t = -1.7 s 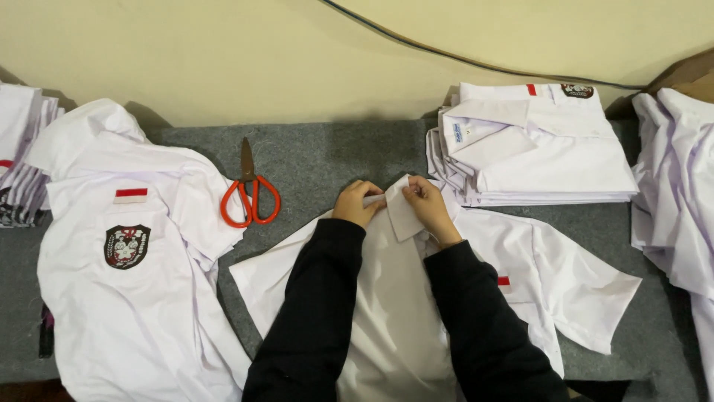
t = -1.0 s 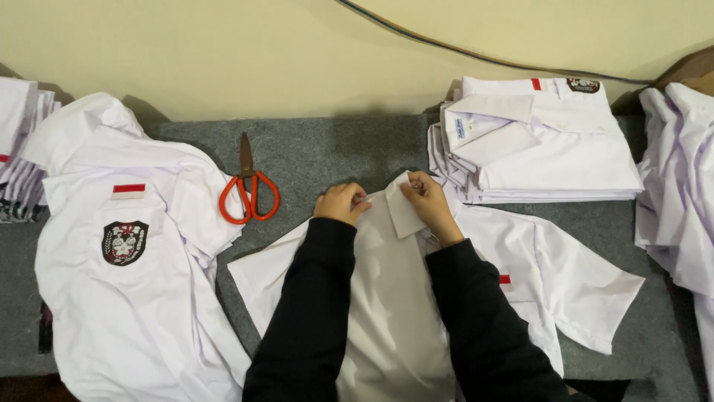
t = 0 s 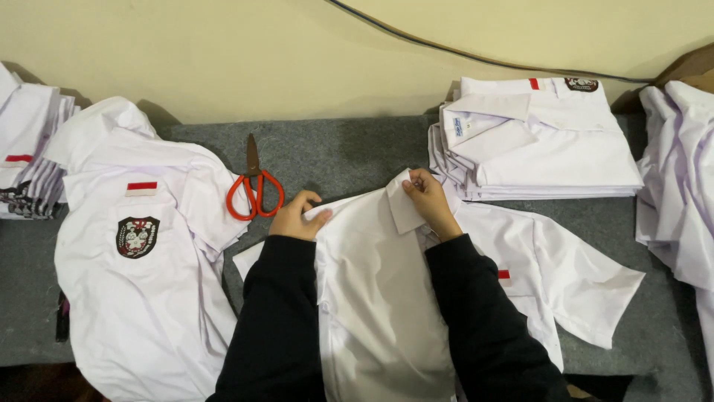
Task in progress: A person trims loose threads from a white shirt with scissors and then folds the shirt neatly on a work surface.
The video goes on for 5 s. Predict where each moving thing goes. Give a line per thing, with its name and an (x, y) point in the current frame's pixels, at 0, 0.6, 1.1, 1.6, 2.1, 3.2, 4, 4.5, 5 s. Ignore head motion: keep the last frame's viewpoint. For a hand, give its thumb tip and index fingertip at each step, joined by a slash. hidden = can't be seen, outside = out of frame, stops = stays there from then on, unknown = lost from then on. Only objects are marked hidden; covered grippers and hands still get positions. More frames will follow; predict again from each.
left hand: (330, 214)/(318, 202) (327, 223)/(313, 215) (279, 255)/(265, 241) (223, 248)/(227, 254) (237, 261)/(220, 265) (381, 207)/(381, 203) (395, 178)/(390, 178) (400, 173)/(393, 178) (401, 172)/(395, 176)

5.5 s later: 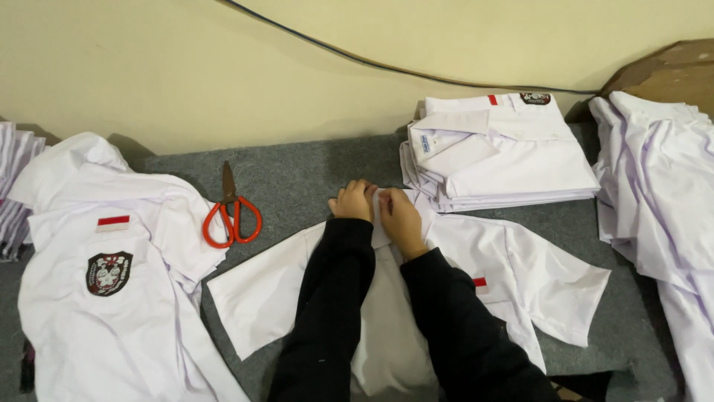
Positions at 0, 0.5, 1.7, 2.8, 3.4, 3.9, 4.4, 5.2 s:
left hand: (373, 186)/(368, 189) (352, 218)/(350, 211) (358, 198)/(362, 195) (374, 191)/(362, 197) (396, 197)/(388, 196) (421, 214)/(408, 216) (423, 218)/(410, 213) (406, 198)/(401, 198)
right hand: (381, 199)/(382, 196) (370, 210)/(386, 210) (372, 220)/(387, 218) (381, 240)/(394, 221) (508, 201)/(512, 196) (592, 257)/(598, 261) (507, 240)/(510, 226) (440, 212)/(445, 214)

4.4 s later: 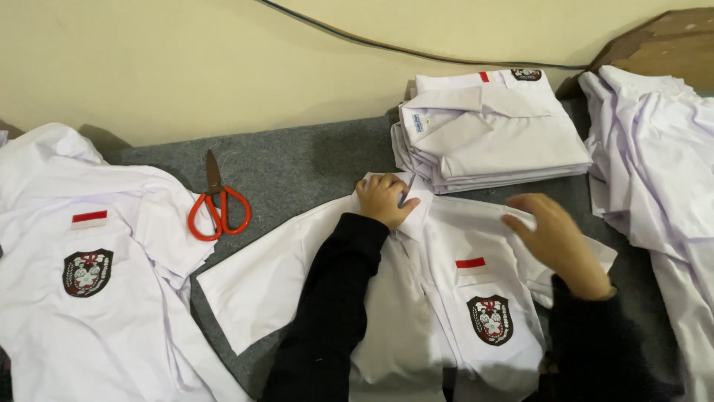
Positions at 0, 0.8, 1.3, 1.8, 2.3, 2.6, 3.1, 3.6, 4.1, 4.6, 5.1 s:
white short-sleeved uniform shirt: (415, 295) (414, 293) (414, 295) (414, 296) (413, 294) (414, 294) (413, 309) (413, 305) (410, 328) (416, 360) (409, 328)
left hand: (418, 201)/(404, 197) (399, 182)/(395, 182) (379, 180)/(367, 174) (383, 184)/(371, 175) (373, 176)/(366, 176) (374, 176)/(369, 177) (336, 187)/(326, 170) (317, 395)/(296, 400) outside (290, 334)/(296, 323) (401, 198)/(419, 205)
right hand: (505, 218)/(507, 205) (435, 194)/(440, 196) (436, 193)/(441, 195) (427, 194)/(436, 195) (430, 191)/(433, 194) (431, 191)/(435, 194) (446, 212)/(454, 195) (540, 389)/(561, 391) outside (605, 314)/(600, 299) (561, 247)/(561, 240)

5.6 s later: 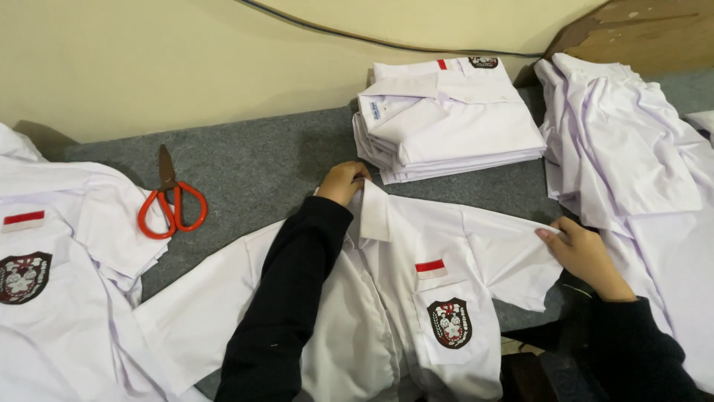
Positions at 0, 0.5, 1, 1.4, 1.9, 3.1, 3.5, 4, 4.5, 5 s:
white short-sleeved uniform shirt: (374, 304) (377, 300) (376, 297) (375, 296) (382, 300) (373, 284) (375, 289) (378, 296) stops
left hand: (362, 182)/(369, 181) (358, 178)/(364, 176) (363, 179)/(362, 172) (356, 190)/(367, 173) (347, 182)/(343, 176) (356, 185)/(363, 181) (352, 184)/(364, 179) (367, 192)/(364, 177) (386, 235)/(381, 183) (386, 238)/(381, 183)
right hand: (542, 233)/(555, 241) (575, 245)/(575, 248) (553, 248)/(583, 234) (541, 295)/(544, 306) (506, 280)/(520, 256) (366, 211)/(363, 190) (366, 215)/(362, 193) (423, 250)/(415, 233) (498, 276)/(512, 243) (483, 336)/(487, 340)

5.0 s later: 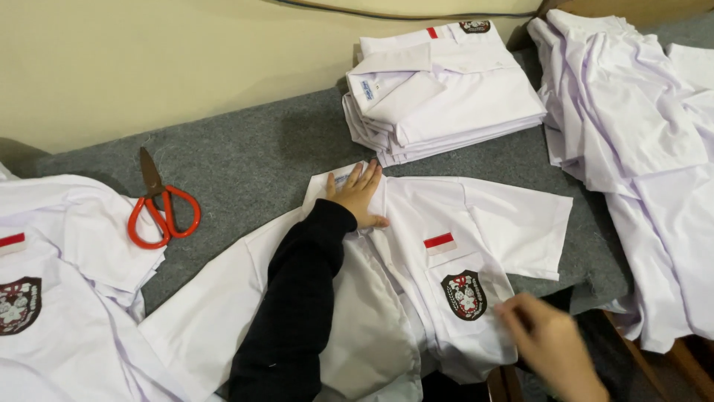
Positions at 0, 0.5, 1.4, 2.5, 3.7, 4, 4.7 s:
left hand: (390, 224)/(379, 167) (391, 224)/(380, 167) (390, 224)/(379, 167) (389, 228)/(380, 167) (390, 231)/(378, 170) (390, 236)/(377, 171) (383, 179)/(378, 165)
right hand: (498, 314)/(502, 317) (431, 340)/(439, 339) (452, 347)/(457, 351) (515, 287)/(526, 266) (488, 194)/(491, 178) (440, 213)/(436, 185) (405, 179)/(408, 175)

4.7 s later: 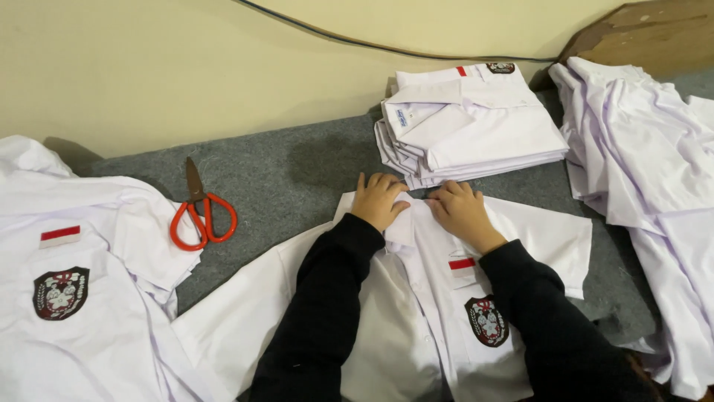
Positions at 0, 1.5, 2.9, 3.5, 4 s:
left hand: (409, 204)/(405, 190) (360, 243)/(350, 220) (343, 207)/(342, 197) (388, 210)/(380, 212) (332, 212)/(339, 201)
right hand: (431, 205)/(433, 201) (396, 218)/(394, 211) (402, 211)/(406, 195) (413, 227)/(418, 214) (409, 209)/(415, 198)

